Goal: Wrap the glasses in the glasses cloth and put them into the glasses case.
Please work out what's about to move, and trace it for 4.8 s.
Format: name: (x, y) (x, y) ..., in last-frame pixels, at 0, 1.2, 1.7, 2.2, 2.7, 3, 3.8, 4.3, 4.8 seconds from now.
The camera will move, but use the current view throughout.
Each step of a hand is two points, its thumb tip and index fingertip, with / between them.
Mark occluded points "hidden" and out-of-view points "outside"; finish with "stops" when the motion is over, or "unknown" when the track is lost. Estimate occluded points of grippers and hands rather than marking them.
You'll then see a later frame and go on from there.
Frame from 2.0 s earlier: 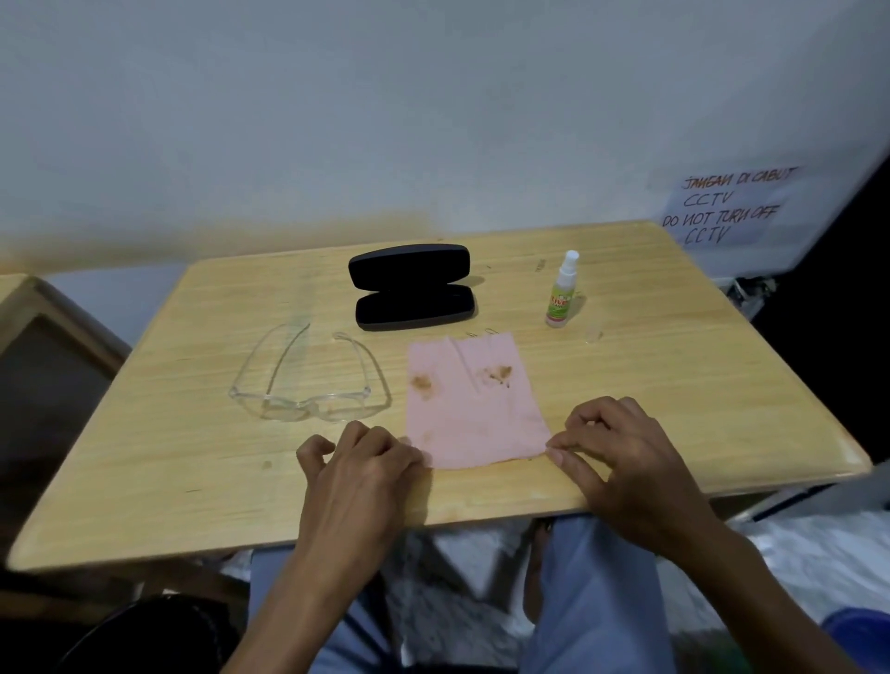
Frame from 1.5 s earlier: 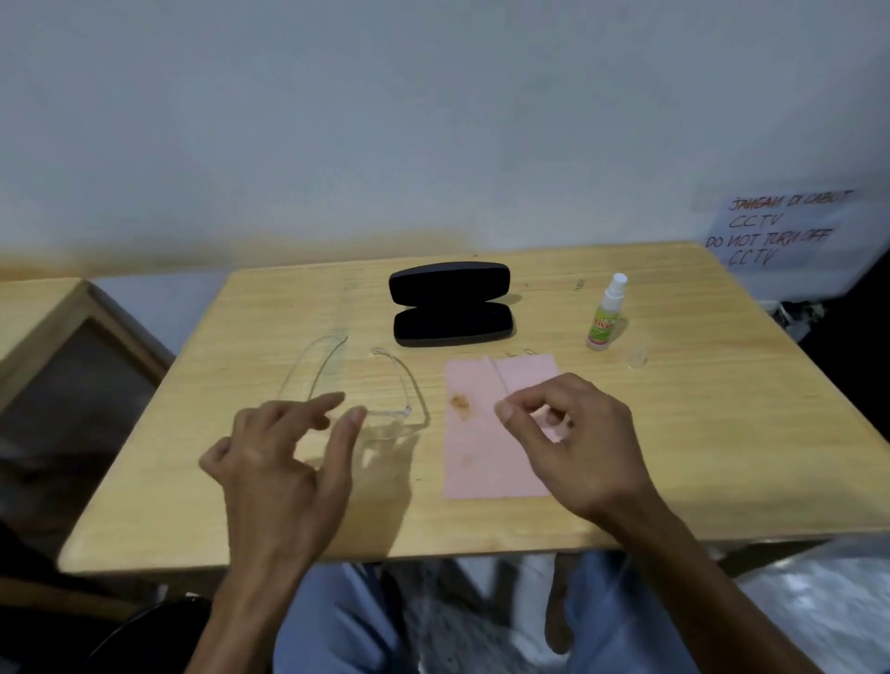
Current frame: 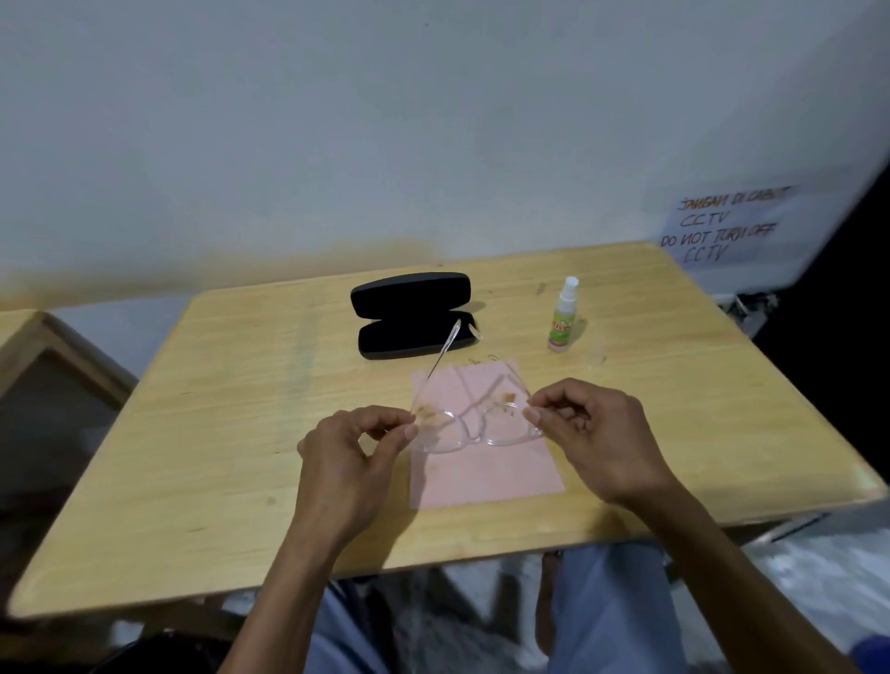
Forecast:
pink glasses cloth: (483, 442) (478, 435) (477, 433) (480, 450) (480, 453) (478, 454) (477, 427) stops
left hand: (417, 420)/(417, 403) (415, 370)/(415, 370) (418, 372)/(420, 387) (407, 417)/(409, 438) (377, 383)/(383, 399) (427, 490)/(421, 481) (412, 420)/(410, 424) (411, 408)/(413, 424) (418, 406)/(419, 404)
right hand: (529, 415)/(533, 413) (506, 359)/(507, 352) (509, 365)/(512, 371) (528, 400)/(524, 412) (554, 390)/(555, 396) (548, 488)/(546, 470) (533, 407)/(541, 412) (534, 403)/(535, 411) (525, 398)/(520, 388)

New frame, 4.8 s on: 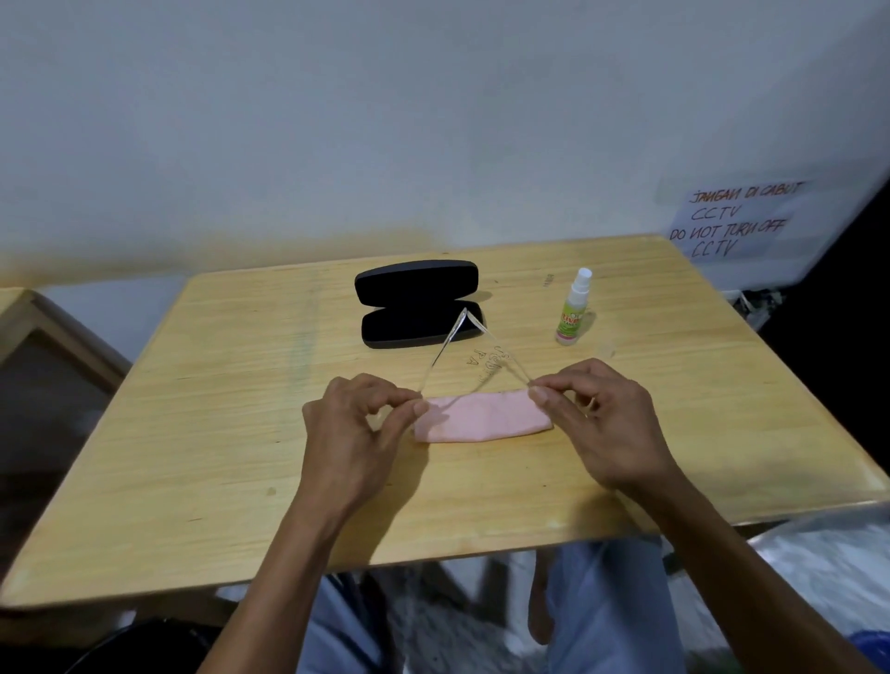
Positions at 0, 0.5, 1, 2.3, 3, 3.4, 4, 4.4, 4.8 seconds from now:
clear-framed glasses: (478, 404) (474, 415) (486, 412) (425, 324) (418, 321) stops
pink glasses cloth: (481, 417) (474, 418) (487, 416) (425, 319) stops
left hand: (426, 397)/(426, 395) (442, 397)/(439, 394) (460, 416)/(448, 385) (372, 332)/(378, 328) (378, 321)/(380, 319) (376, 321)/(380, 317) (363, 259)/(359, 269) (373, 270)/(367, 285) (370, 276)/(367, 289)
right hand: (535, 391)/(530, 381) (505, 417)/(498, 414) (525, 426)/(527, 379) (475, 325)/(481, 323) (453, 320)/(457, 316) (460, 316)/(457, 314) (465, 250)/(470, 260) (462, 263)/(468, 273) (459, 269)/(466, 278)

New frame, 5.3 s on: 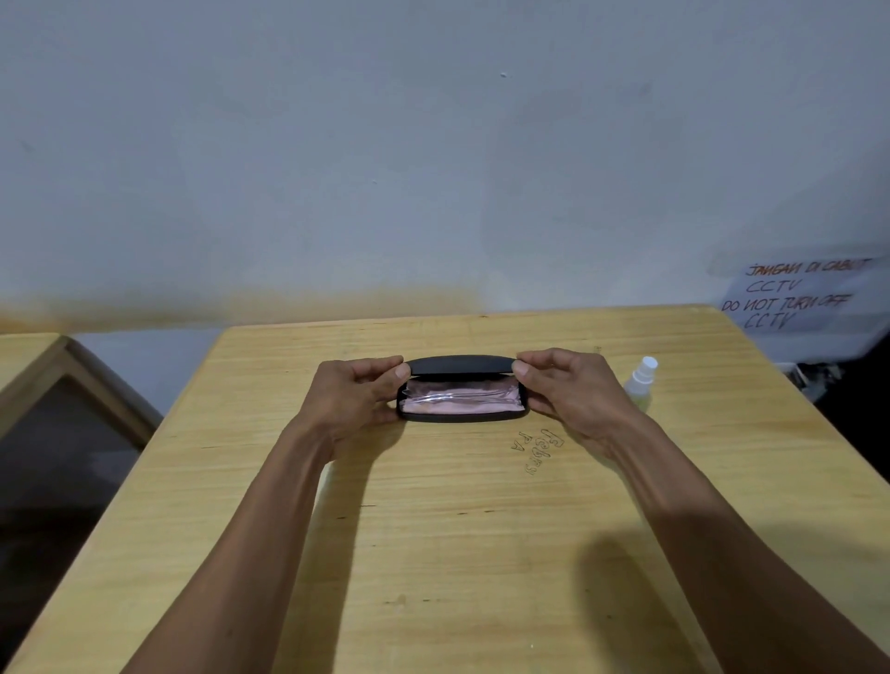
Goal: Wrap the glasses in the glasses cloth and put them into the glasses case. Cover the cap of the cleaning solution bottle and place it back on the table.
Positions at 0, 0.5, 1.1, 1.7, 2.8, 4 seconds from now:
black glasses case: (460, 385) (464, 394) (463, 396) (437, 322) stops
clear bottle cap: (667, 442) (667, 442) (667, 442) hidden hidden (668, 354)
left hand: (409, 373)/(407, 367) (413, 393)/(407, 385) (436, 417)/(407, 376) (413, 331)/(389, 306) (481, 373)/(467, 358) (650, 391)/(642, 373)
right hand: (514, 369)/(515, 364) (517, 386)/(511, 375) (494, 419)/(510, 373) (466, 332)/(480, 302) (592, 434)/(594, 422) (671, 360)/(673, 346)

